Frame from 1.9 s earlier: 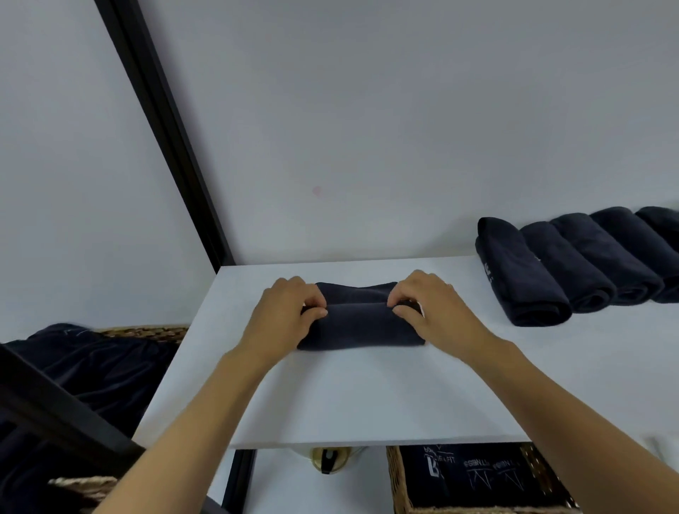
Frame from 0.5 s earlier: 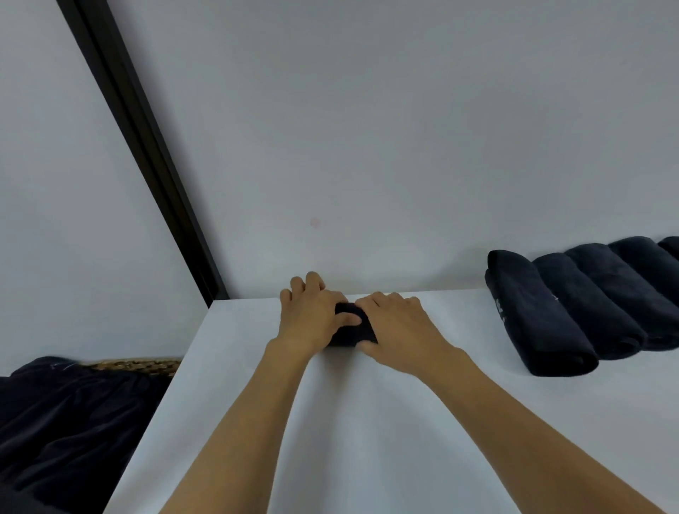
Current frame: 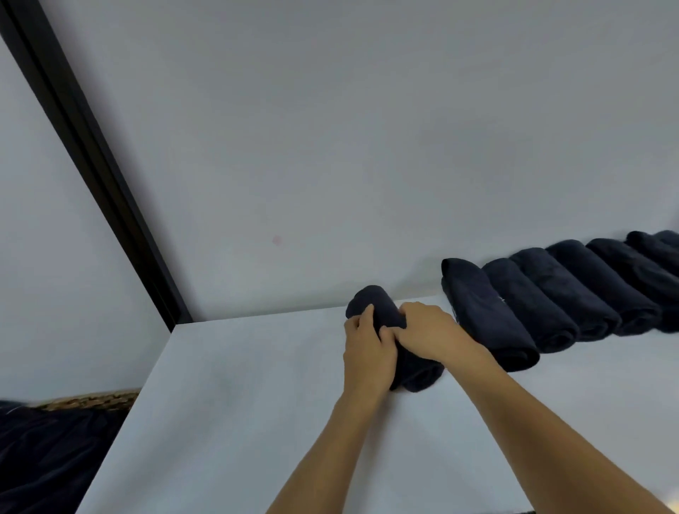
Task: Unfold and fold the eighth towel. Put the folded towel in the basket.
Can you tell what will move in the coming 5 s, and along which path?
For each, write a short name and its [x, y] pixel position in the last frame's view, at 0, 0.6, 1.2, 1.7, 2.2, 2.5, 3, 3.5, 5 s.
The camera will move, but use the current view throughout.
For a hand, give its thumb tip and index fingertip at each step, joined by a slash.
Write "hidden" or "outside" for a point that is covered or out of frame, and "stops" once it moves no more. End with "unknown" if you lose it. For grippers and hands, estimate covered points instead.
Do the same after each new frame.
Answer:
woven wicker basket: outside outside outside outside outside outside outside hidden [314, 425]
rolled navy towel: [393, 339] [437, 315] [451, 324] [468, 358] [468, 358] [468, 358] [468, 358] hidden [480, 337]
left hand: [383, 323]/[369, 297] [427, 316]/[439, 311] [447, 341]/[446, 339] outside outside outside outside unknown
right hand: [393, 327]/[400, 329] [445, 302]/[441, 301] [470, 336]/[457, 322] outside outside/[542, 500] outside outside unknown

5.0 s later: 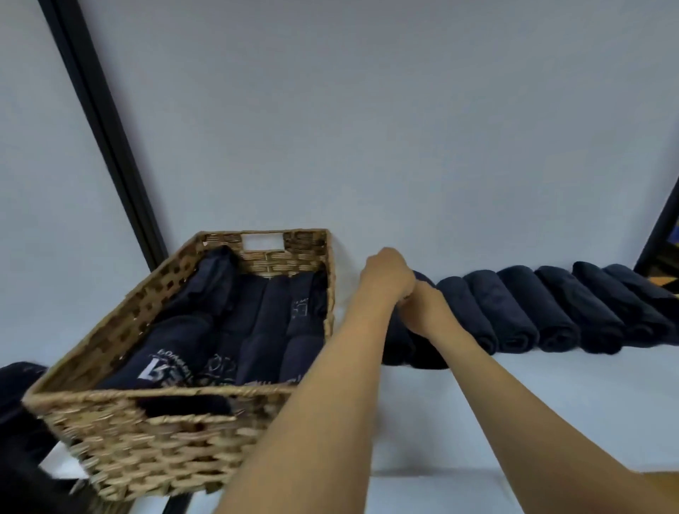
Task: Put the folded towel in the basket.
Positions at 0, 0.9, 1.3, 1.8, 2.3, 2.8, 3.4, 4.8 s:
rolled navy towel: [396, 331] [386, 237] [256, 245] [248, 283] [237, 282] stops
rolled navy towel: [428, 341] [428, 341] [428, 341] [428, 341] [428, 341] [426, 317] [402, 250] [282, 281]
left hand: [393, 277]/[389, 273] [378, 214]/[367, 218] [245, 223]/[245, 237] [234, 289]/[233, 284] [361, 232]/[358, 234] [417, 317]/[417, 327] [389, 232]/[383, 239] [271, 288]/[268, 275]
right hand: [401, 298]/[400, 305] [392, 222]/[398, 226] [254, 230]/[270, 222] [250, 301]/[254, 303] [385, 246]/[382, 229] [428, 316]/[432, 304] [396, 236]/[411, 234] [277, 272]/[273, 260]

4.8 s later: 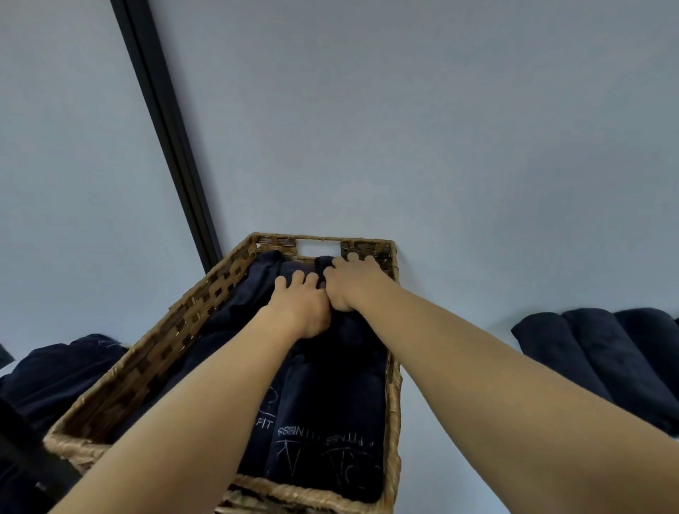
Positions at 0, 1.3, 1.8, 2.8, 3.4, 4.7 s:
rolled navy towel: hidden [543, 373] [358, 266] [342, 398] stops
rolled navy towel: [560, 350] [560, 350] [560, 350] [560, 350] [610, 372] [248, 387]
left hand: [325, 306]/[323, 288] [545, 346]/[532, 350] [378, 245]/[344, 267] [390, 290]/[382, 297] [619, 360]/[607, 370] [259, 353]/[266, 366]
right hand: [332, 288]/[329, 272] [535, 357]/[566, 341] [308, 284]/[365, 227] [408, 299]/[405, 292] [629, 366]/[628, 368] [229, 386]/[268, 368]

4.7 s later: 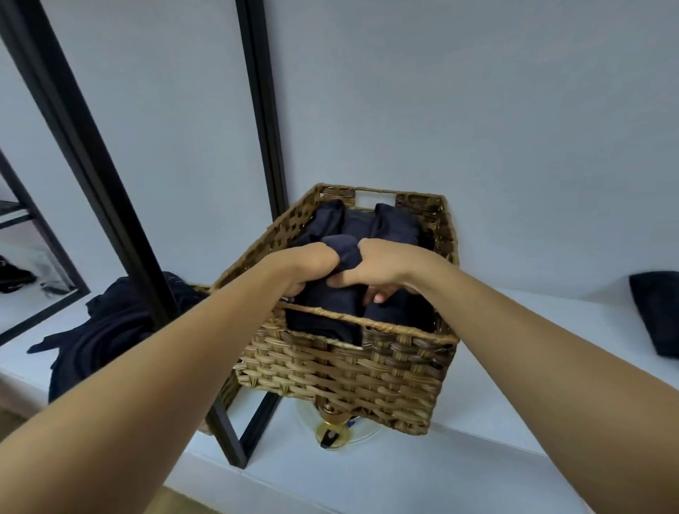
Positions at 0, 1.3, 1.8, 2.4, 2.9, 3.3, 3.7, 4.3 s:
rolled navy towel: [332, 286] hidden [372, 278] [372, 278] [372, 278] [347, 279] [337, 278] [338, 296]
rolled navy towel: [658, 311] outside [567, 227] [420, 222] [421, 211] stops
left hand: [340, 264]/[344, 275] outside [586, 178]/[555, 200] [410, 203]/[407, 215] [382, 244]/[379, 244] [366, 263]/[359, 255] [323, 260]/[331, 241] [313, 286]/[319, 289]
right hand: [321, 281]/[342, 280] outside [584, 197]/[573, 213] [422, 208]/[427, 212] [387, 240]/[375, 233] [376, 246]/[360, 243] [348, 241]/[346, 244] [353, 255]/[331, 264]

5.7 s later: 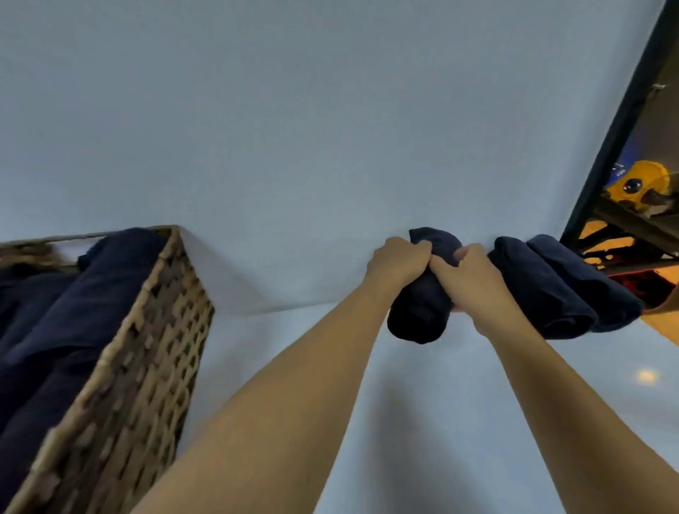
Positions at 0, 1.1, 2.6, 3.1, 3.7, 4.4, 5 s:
rolled navy towel: [424, 286] [23, 296] hidden hidden [37, 282] stops
rolled navy towel: [539, 288] [539, 288] [486, 280] [64, 216] outside outside outside
left hand: [427, 243]/[416, 256] [51, 262]/[59, 281] [485, 259]/[473, 269] [72, 165]/[70, 195] outside [372, 199]/[375, 194] [578, 264]/[547, 269]
right hand: [424, 254]/[447, 256] [47, 273]/[69, 264] [493, 255]/[498, 246] [57, 169]/[100, 148] outside [395, 191]/[383, 170] [597, 268]/[600, 269]

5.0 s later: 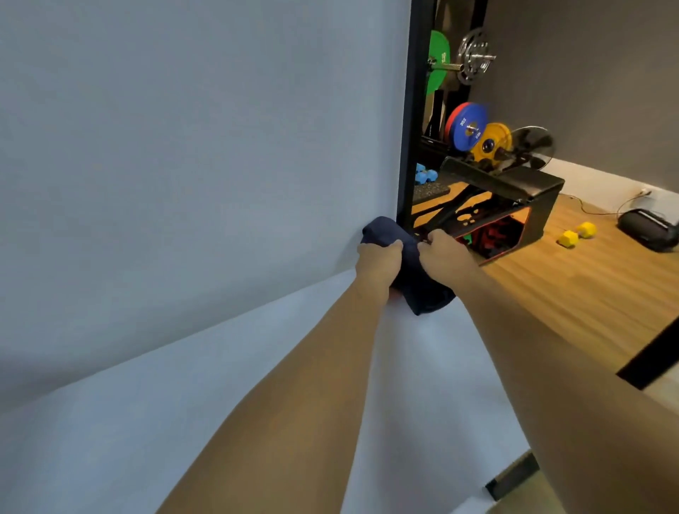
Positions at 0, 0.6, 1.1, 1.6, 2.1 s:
rolled navy towel: [408, 265] [20, 314] hidden hidden hidden
left hand: [402, 243]/[382, 252] [47, 215]/[69, 241] unknown
right hand: [420, 243]/[427, 242] [33, 286]/[38, 283] unknown

